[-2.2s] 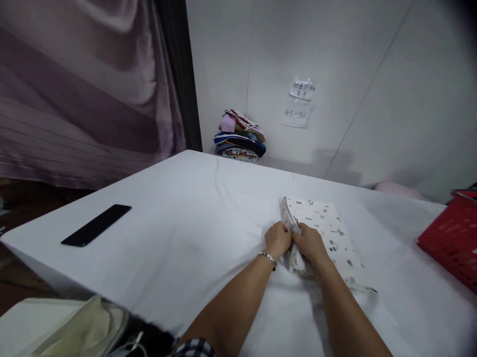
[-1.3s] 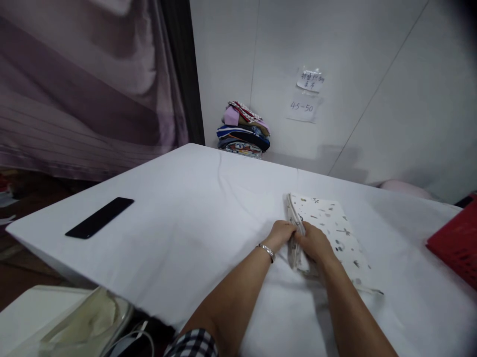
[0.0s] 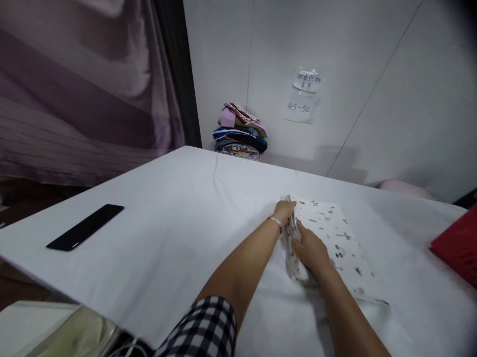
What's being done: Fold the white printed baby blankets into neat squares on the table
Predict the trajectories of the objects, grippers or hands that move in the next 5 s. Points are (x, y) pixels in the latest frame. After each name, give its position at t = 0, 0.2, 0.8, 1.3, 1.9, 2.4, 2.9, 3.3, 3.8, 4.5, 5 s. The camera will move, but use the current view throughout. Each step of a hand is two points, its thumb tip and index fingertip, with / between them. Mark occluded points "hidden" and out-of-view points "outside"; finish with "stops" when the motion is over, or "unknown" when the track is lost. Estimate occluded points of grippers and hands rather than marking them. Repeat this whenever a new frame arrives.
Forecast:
white printed baby blanket: (331, 246) (331, 244) (328, 244) (327, 242) (325, 242) (325, 241) (324, 241) (323, 242) (314, 238) (311, 242) (315, 241)
left hand: (297, 204)/(293, 206) (294, 205)/(285, 197) (291, 202)/(285, 197) (290, 202)/(287, 202) (289, 200)/(286, 201) (288, 194)/(286, 193) (296, 211)/(298, 205) (299, 219)/(300, 211) (296, 217)/(297, 208) stops
right hand: (297, 240)/(296, 223) (295, 239)/(295, 223) (295, 231)/(290, 227) (290, 237)/(284, 240) (287, 238)/(282, 240) (287, 238)/(282, 240) (287, 240)/(282, 240) (286, 243)/(283, 248) (321, 234)/(323, 226) (295, 210)/(296, 205) (315, 212)/(318, 206)

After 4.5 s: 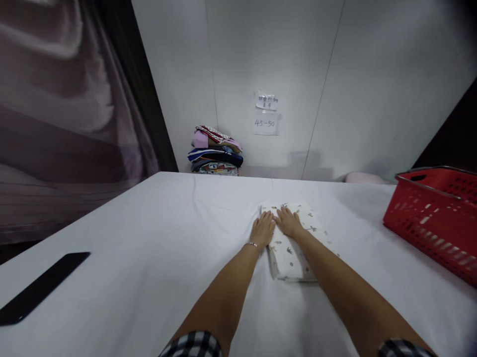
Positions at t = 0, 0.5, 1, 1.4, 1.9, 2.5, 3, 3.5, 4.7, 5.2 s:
left hand: (274, 223)/(275, 214) (274, 223)/(275, 215) (275, 226)/(273, 217) (267, 249)/(269, 251) (273, 258)/(274, 261) (273, 249)/(274, 260) (274, 251)/(274, 258) (272, 251)/(271, 257) (279, 246)/(281, 236) (278, 246)/(280, 235)
right hand: (274, 217)/(276, 212) (292, 215)/(295, 209) (287, 264)/(284, 249) (279, 274)/(274, 256) (282, 271)/(277, 258) (282, 272)/(274, 260) (281, 275)/(273, 266) (278, 278)/(272, 258) (307, 261)/(299, 253) (310, 229)/(312, 219)

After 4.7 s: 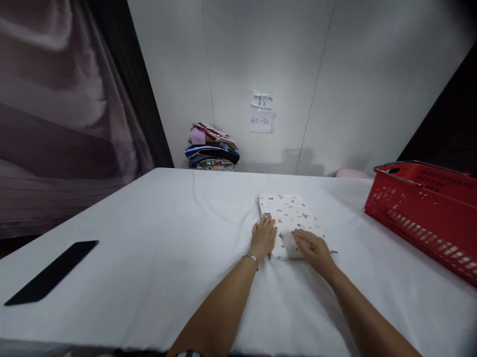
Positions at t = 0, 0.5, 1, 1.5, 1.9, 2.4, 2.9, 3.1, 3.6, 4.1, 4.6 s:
white printed baby blanket: (291, 224) (290, 225) (291, 228) (283, 231) (284, 230) (285, 230) (290, 224) (291, 226) (294, 227) (294, 225) (329, 220)
left hand: (274, 229)/(275, 221) (273, 229)/(275, 221) (273, 230)/(275, 221) (274, 229)/(275, 220) (274, 230)/(276, 220) (274, 230)/(276, 220) (274, 229)/(276, 221) (273, 229)/(275, 222) (306, 270)/(298, 239) (276, 245)/(284, 231) (298, 213)/(303, 208)
right hand: (297, 238)/(291, 233) (301, 216)/(303, 208) (290, 196)/(294, 195) (255, 205)/(252, 201) (263, 201)/(264, 195) (270, 208)/(268, 203) (315, 227)/(320, 221) (317, 234)/(322, 228) (325, 233)/(325, 223) (329, 231)/(323, 219) (318, 240)/(323, 230)

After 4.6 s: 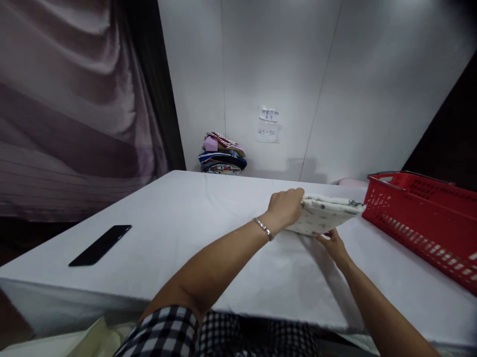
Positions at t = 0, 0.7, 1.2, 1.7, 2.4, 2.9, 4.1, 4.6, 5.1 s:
white printed baby blanket: (322, 213) (286, 210) (268, 219) stops
left hand: (296, 204)/(300, 201) (249, 203)/(249, 206) (246, 224)/(248, 221) (252, 228)/(254, 226) (262, 229)/(262, 230) (258, 227)/(259, 231) (263, 232)/(264, 230) (263, 230)/(263, 231) (262, 227)/(261, 231)
right hand: (314, 233)/(320, 225) (310, 193)/(311, 190) (283, 230)/(282, 230) (283, 234)/(279, 232) (283, 233)/(279, 232) (281, 233)/(280, 233) (287, 236)/(281, 235) stops

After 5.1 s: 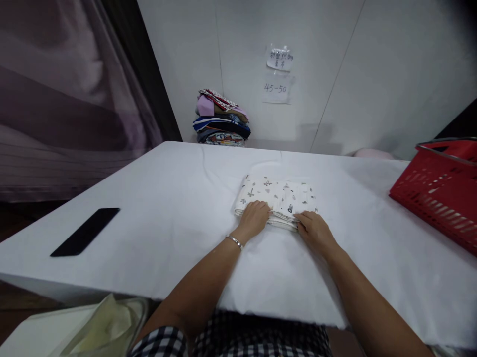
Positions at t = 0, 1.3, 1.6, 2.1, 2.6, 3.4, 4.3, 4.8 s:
left hand: (271, 212)/(269, 215) (252, 216)/(262, 216) (241, 213)/(248, 212) (245, 216)/(253, 211) (249, 214)/(252, 216) (254, 218)/(257, 214) (258, 221)/(263, 219) (259, 222)/(263, 219)
right hand: (300, 223)/(293, 218) (303, 227)/(294, 226) (304, 228)/(294, 225) (296, 228)/(289, 219) (271, 221)/(268, 218) (270, 219)/(266, 216) (297, 229)/(290, 224) (323, 225)/(322, 231)

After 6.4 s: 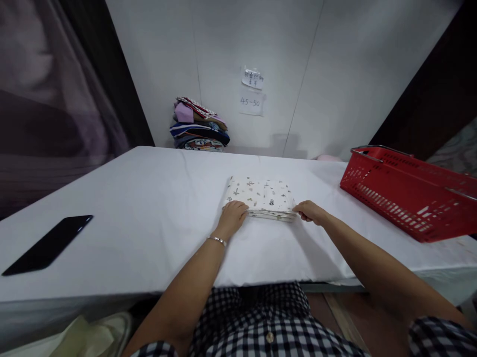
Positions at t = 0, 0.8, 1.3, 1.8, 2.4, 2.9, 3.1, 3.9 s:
left hand: (246, 213)/(249, 209) (243, 211)/(244, 209) (240, 212)/(240, 207) (235, 212)/(237, 209) (249, 212)/(250, 209) (251, 210)/(252, 212) (250, 210)/(250, 214) (260, 211)/(256, 215)
right hand: (292, 211)/(299, 212) (291, 209)/(297, 211) (290, 215)/(295, 218) (290, 216)/(294, 219) (290, 214)/(284, 207) (280, 215)/(275, 215) (280, 216)/(274, 215) (271, 221)/(265, 212)

